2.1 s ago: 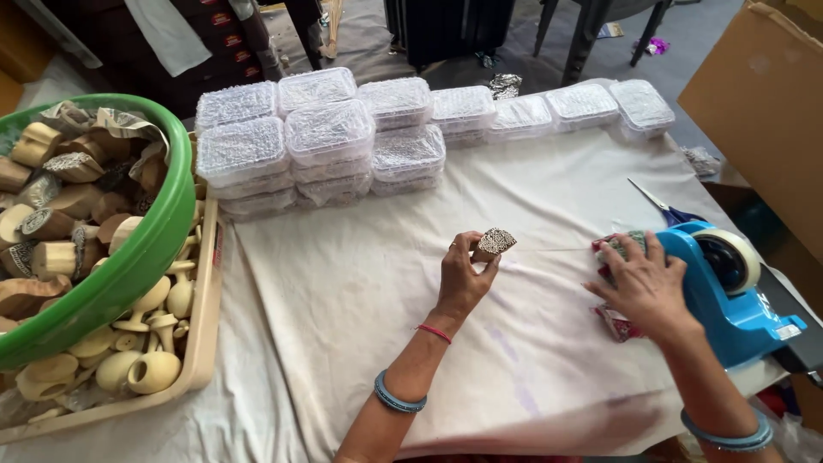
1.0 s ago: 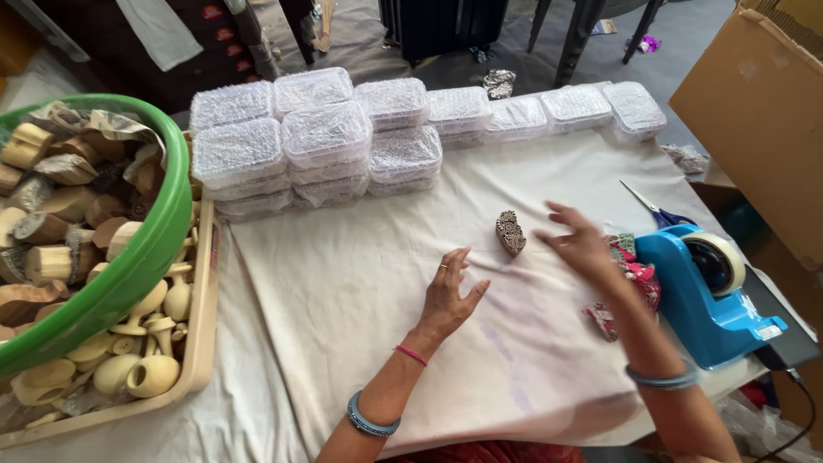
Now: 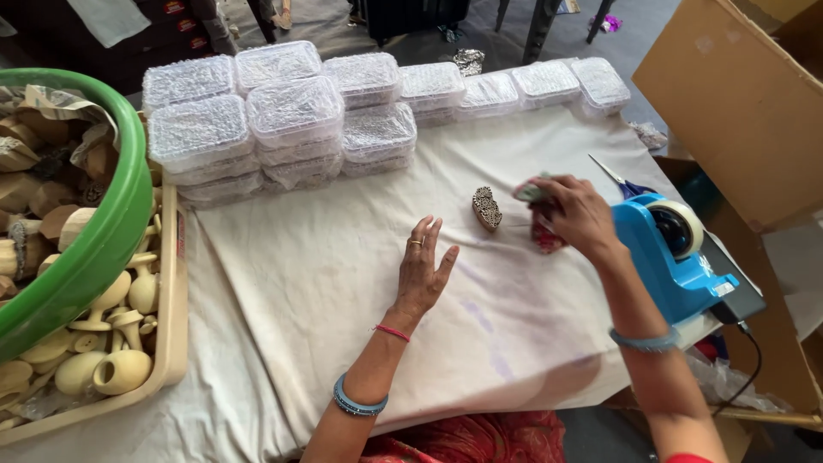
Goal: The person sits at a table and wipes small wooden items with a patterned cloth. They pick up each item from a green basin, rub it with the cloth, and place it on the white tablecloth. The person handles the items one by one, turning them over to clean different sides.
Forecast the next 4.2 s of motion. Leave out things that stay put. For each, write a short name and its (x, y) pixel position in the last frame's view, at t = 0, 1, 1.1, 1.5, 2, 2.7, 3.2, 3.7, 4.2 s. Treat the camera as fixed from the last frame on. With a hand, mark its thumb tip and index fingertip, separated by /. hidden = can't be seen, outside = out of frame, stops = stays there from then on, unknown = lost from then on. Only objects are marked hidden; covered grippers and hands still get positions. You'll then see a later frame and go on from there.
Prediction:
paisley-shaped wooden printing block: hidden hidden hidden hidden hidden hidden hidden outside (437, 255)
red and green patterned cloth: (544, 216) (577, 267) (584, 279) (624, 285) stops
left hand: (457, 248)/(439, 221) (458, 298)/(455, 265) (455, 324)/(455, 287) (448, 443)/(455, 392) (307, 431)/(291, 369) (28, 169)/outside (27, 213)/outside outside (449, 270)/(428, 214)
right hand: (540, 211)/(536, 182) (570, 285)/(569, 254) (574, 277)/(575, 256) (480, 205)/(484, 175) (467, 215)/(474, 177) (467, 215)/(474, 182) (471, 225)/(474, 194) (493, 200)/(494, 182) (523, 247)/(521, 214)

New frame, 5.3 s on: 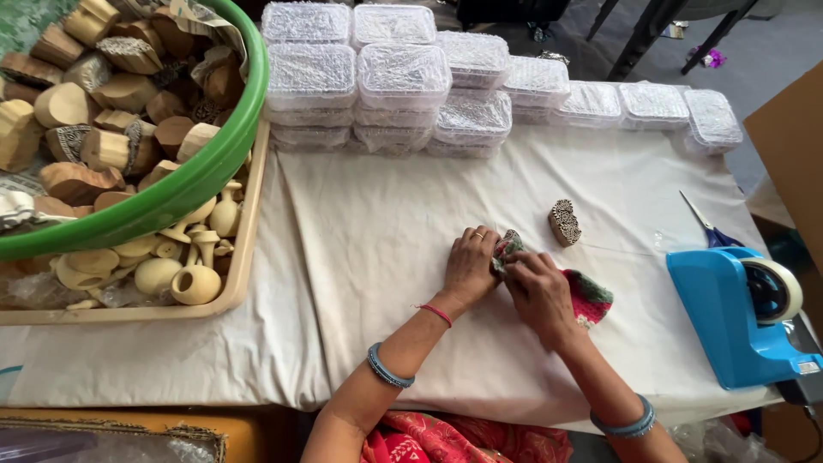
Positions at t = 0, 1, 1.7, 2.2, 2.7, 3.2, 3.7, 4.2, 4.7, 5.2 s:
paisley-shaped wooden printing block: (498, 258) (496, 257) (501, 247) (512, 241) (505, 236) (528, 251) (506, 245) (492, 243) (495, 253) (494, 252)
red and green patterned cloth: (576, 291) (576, 288) (573, 282) (564, 293) (536, 303) (557, 293) (552, 303) (564, 296) (534, 304) (549, 299)
left hand: (503, 257)/(496, 240) (508, 261)/(496, 241) (503, 264)/(494, 237) (521, 265)/(503, 238) (517, 259)/(502, 232) (527, 274)/(526, 242) (499, 234)/(509, 221) (482, 229)/(502, 229) (487, 229)/(506, 234) (487, 229)/(495, 217)
right hand: (509, 276)/(507, 266) (511, 264)/(508, 254) (514, 247)/(510, 231) (567, 253)/(560, 237) (528, 266)/(523, 247) (566, 240)/(560, 223) (515, 278)/(510, 259) (503, 282)/(494, 260) (542, 271)/(535, 250) (520, 272)/(515, 247)

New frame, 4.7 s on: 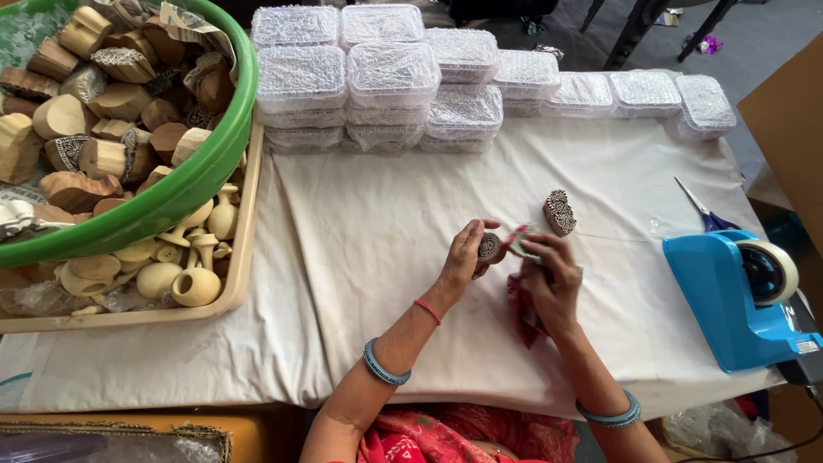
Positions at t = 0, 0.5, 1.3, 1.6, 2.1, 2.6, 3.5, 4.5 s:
paisley-shaped wooden printing block: (489, 247) (487, 246) (504, 239) (508, 242) (497, 241) (490, 251) (489, 238) (515, 244)
red and green patterned cloth: (526, 296) (540, 290) (531, 303) (525, 307) (541, 291) (559, 286) (558, 287) (527, 299)
left hand: (479, 223)/(499, 227) (479, 223)/(487, 211) (500, 242)/(504, 218) (508, 255)/(509, 228) (490, 233)/(505, 222) (490, 231)/(508, 225) (480, 225)/(497, 216) (515, 260)/(516, 227)
right hand: (534, 263)/(527, 242) (513, 264)/(507, 240) (509, 267)/(520, 242) (516, 270)/(528, 259) (516, 277)/(510, 249) (506, 279)/(497, 255) (503, 273)/(497, 248) (537, 250)/(538, 239)

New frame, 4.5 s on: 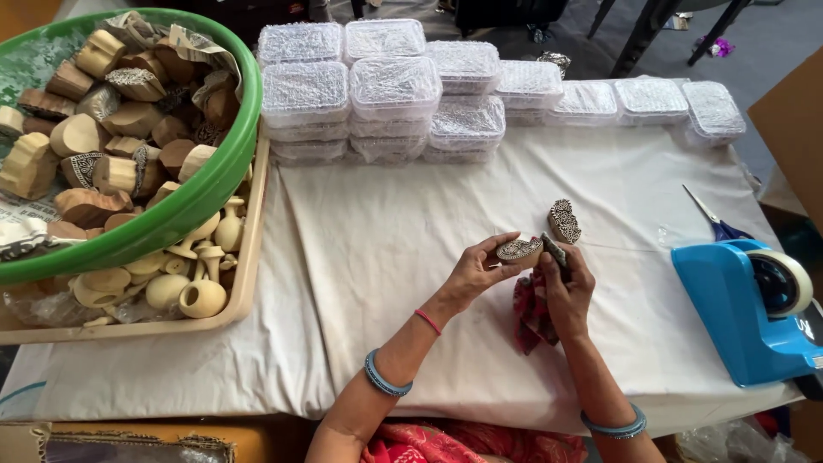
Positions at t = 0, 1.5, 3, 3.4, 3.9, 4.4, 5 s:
paisley-shaped wooden printing block: (519, 251) (523, 246) (500, 255) (495, 245) (509, 250) (502, 248) (499, 261)
red and green patterned cloth: (532, 306) (528, 308) (551, 290) (534, 303) (529, 310) (528, 304) (554, 295)
left hand: (519, 267)/(520, 234) (524, 262)/(514, 237) (505, 255)/(500, 238) (508, 254)/(491, 238) (510, 249)/(498, 223) (486, 233)/(503, 220) (487, 232)/(511, 232)
right hand: (542, 256)/(543, 245) (540, 258)/(538, 260) (519, 279)/(508, 252) (547, 267)/(541, 249) (519, 268)/(541, 247) (534, 267)/(535, 245) (517, 276)/(513, 246)

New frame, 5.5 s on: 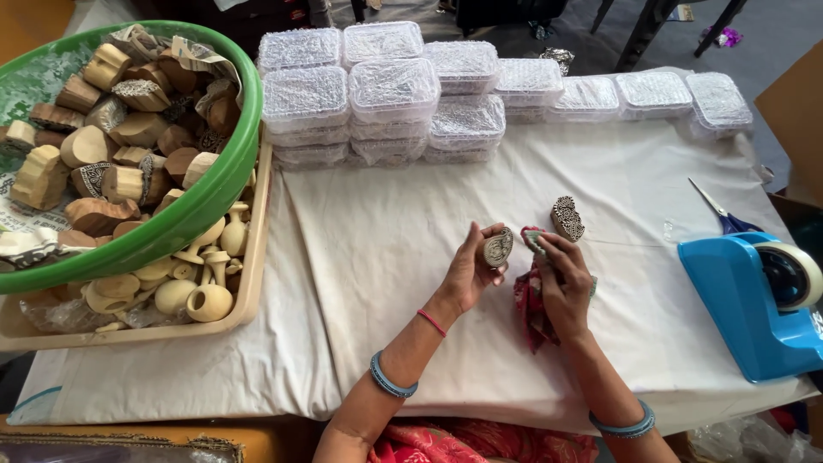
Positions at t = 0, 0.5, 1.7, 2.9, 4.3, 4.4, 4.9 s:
paisley-shaped wooden printing block: (498, 248) (513, 255) (501, 253) (495, 253) (496, 241) (484, 240) (494, 258)
red and green patterned cloth: (534, 302) (541, 294) (548, 293) (560, 292) (541, 305) (541, 304) (534, 306)
left hand: (477, 226)/(503, 228) (502, 237)/(517, 238) (506, 255)/(508, 234) (504, 256)/(504, 234) (510, 249)/(502, 239) (498, 238)/(492, 234) (476, 227)/(506, 230)
right hand: (537, 262)/(537, 237) (503, 276)/(534, 231) (523, 272)/(520, 248) (520, 281)/(513, 247) (524, 278)/(512, 262) (523, 279)/(512, 257) (529, 267)/(519, 242)

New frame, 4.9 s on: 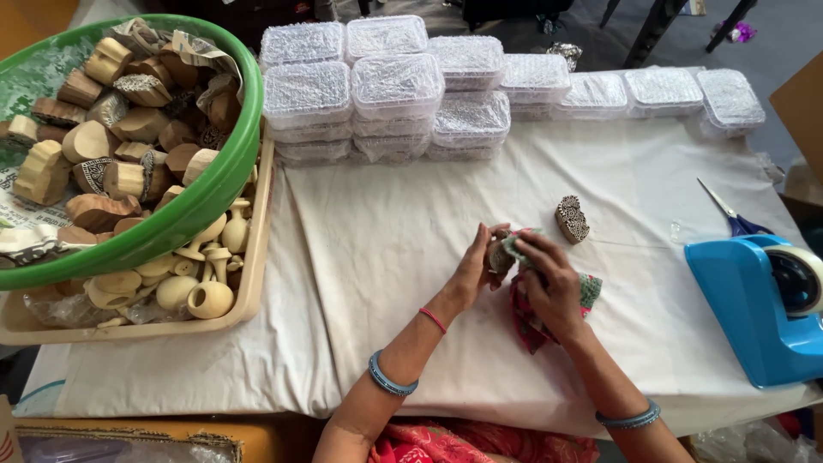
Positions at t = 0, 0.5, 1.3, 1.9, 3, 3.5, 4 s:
paisley-shaped wooden printing block: (498, 256) (504, 260) (488, 245) (505, 246) (513, 237) (512, 237) (520, 246)
red and green patterned cloth: (538, 305) (555, 298) (536, 309) (550, 297) (545, 293) (534, 302) (532, 300)
left hand: (479, 224)/(510, 227) (488, 227)/(519, 238) (476, 220)/(498, 232) (494, 231)/(509, 228) (504, 241)/(520, 249) (502, 238)/(515, 238) (519, 251)/(517, 230)
right hand: (533, 265)/(523, 239) (523, 269)/(517, 248) (534, 289)/(521, 261) (503, 272)/(521, 240) (523, 270)/(522, 249) (543, 265)/(535, 246) (520, 264)/(539, 230)

